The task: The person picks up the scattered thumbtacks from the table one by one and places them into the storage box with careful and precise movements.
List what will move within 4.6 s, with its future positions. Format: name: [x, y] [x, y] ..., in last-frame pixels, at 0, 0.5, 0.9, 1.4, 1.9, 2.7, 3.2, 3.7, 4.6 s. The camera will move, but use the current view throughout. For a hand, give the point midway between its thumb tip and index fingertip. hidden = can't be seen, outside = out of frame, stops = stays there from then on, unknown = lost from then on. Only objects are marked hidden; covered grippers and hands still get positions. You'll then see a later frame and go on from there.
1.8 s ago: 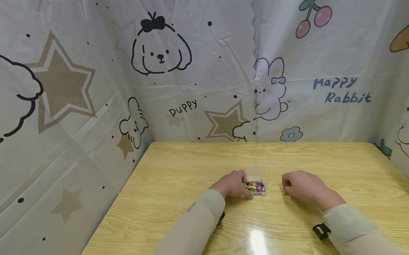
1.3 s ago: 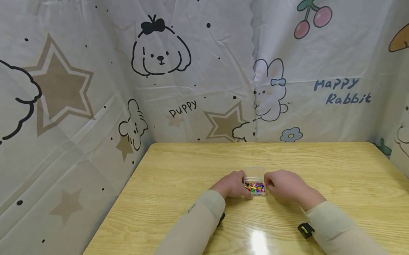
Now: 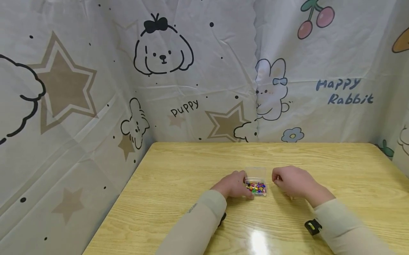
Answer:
small thumbtack: hidden [292, 188] [291, 187] [281, 186] [264, 188] hidden hidden hidden hidden
small thumbtack: hidden hidden hidden hidden hidden hidden [286, 188] [282, 187] [273, 185]

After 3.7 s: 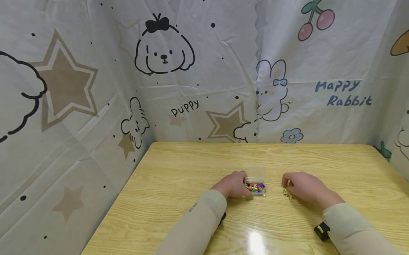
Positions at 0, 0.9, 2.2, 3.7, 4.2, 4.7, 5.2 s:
small thumbtack: [281, 187] [272, 185] hidden hidden hidden hidden hidden
small thumbtack: hidden hidden hidden [271, 186] [261, 187] [262, 188] hidden

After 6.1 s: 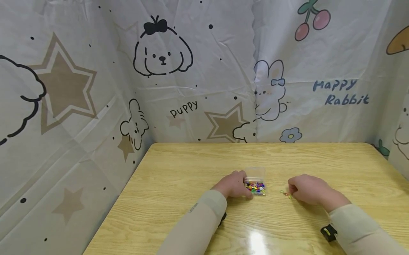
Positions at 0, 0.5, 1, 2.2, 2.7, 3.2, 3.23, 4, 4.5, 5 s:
small thumbtack: [289, 193] [280, 187] [266, 186] hidden hidden hidden hidden hidden hidden hidden
small thumbtack: hidden hidden hidden hidden [283, 191] [279, 187] [279, 187] [262, 187] hidden hidden
right hand: [287, 190] [275, 185] [261, 183] [273, 184] [279, 189] [275, 186] [275, 186] [257, 184] [264, 182] [275, 186]

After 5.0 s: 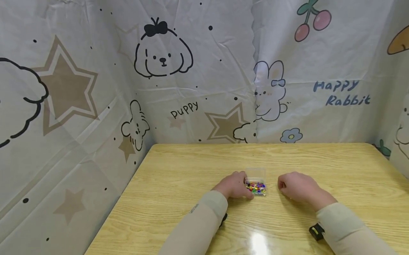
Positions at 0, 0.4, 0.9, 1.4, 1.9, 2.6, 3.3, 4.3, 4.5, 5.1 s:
small thumbtack: [280, 190] [279, 189] [266, 186] [262, 187] hidden hidden hidden hidden hidden hidden
small thumbtack: hidden hidden hidden hidden hidden [285, 192] [285, 190] [261, 186] [262, 186] hidden
right hand: [275, 186] [275, 186] [261, 184] [257, 185] [270, 184] [282, 188] [280, 187] [254, 185] [256, 184] [265, 179]

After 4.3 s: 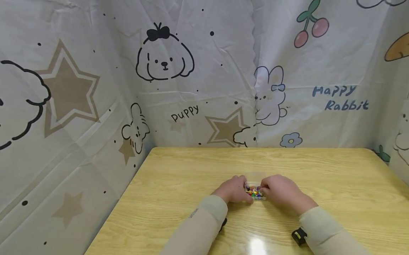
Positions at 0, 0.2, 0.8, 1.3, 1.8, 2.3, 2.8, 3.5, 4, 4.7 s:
small thumbtack: hidden hidden hidden [291, 197] [289, 199] [273, 194] [260, 193] hidden hidden hidden
left hand: [243, 192] [243, 192] [243, 191] [243, 191] [242, 192] [242, 192] [243, 192] [244, 193] [242, 184] [218, 186]
right hand: [254, 189] [256, 188] [265, 183] [285, 196] [287, 198] [268, 191] [255, 190] [259, 193] stops

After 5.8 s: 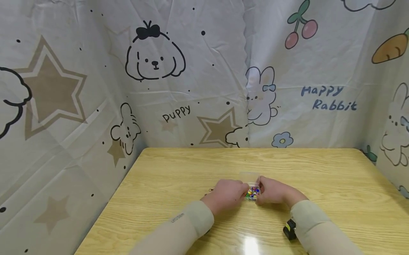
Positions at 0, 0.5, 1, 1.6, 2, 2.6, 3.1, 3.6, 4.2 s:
small thumbtack: hidden hidden hidden [217, 188] [223, 185] [249, 189] hidden hidden hidden
left hand: [237, 192] [235, 192] [214, 180] [211, 183] [217, 183] [239, 190] [233, 186] [215, 184] [216, 185]

